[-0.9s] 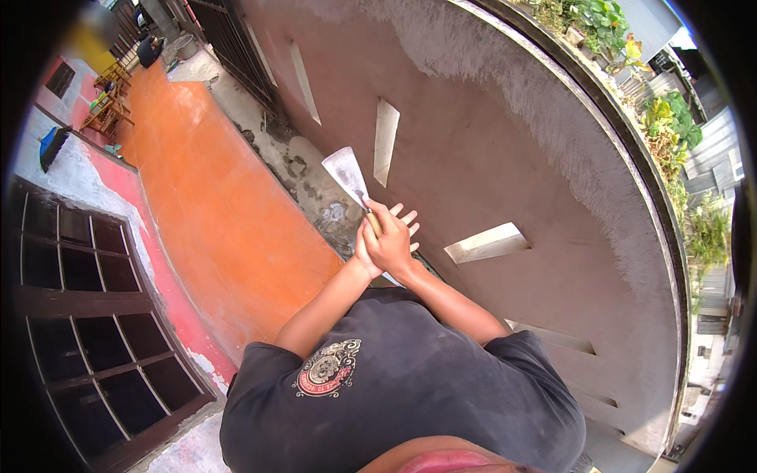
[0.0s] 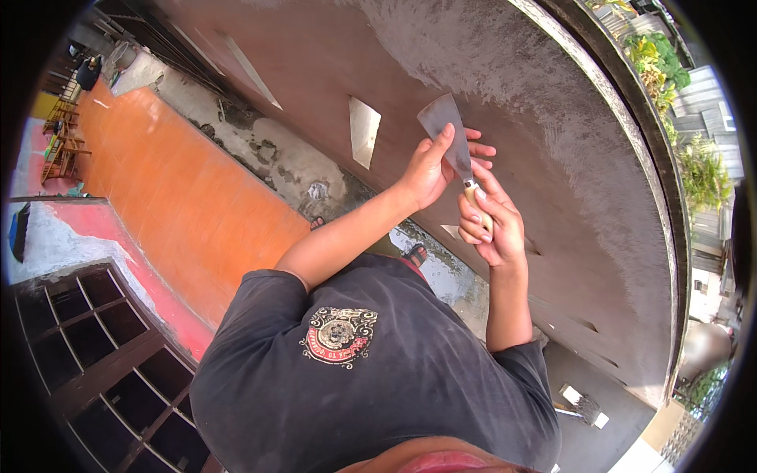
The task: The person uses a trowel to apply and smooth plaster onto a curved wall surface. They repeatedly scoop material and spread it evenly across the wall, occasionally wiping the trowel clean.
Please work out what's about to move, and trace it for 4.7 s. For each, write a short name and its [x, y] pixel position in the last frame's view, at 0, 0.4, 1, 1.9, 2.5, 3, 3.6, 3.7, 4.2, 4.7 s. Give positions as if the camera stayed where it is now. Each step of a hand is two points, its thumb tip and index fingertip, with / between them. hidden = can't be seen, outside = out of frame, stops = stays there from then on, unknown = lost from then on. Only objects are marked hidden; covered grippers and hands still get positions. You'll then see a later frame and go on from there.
metal putty knife with wooden handle: [455, 149] [432, 137] [435, 145] [416, 132] [415, 132] [415, 135] [421, 136] [424, 138] [421, 140] [418, 137]
left hand: [449, 124]/[470, 141] [426, 99]/[445, 123] [422, 98]/[436, 123] [407, 86]/[416, 112] [406, 90]/[414, 111] [406, 93]/[416, 110] [414, 87]/[418, 109] [417, 91]/[420, 111] [409, 84]/[415, 105] [408, 89]/[416, 108]
right hand: [484, 189]/[467, 162] [450, 178]/[438, 150] [443, 184]/[440, 152] [418, 177]/[423, 145] [418, 180]/[424, 145] [417, 182]/[420, 147] [421, 177]/[424, 142] [424, 181]/[426, 147] [418, 177]/[421, 146] [418, 177]/[421, 143]

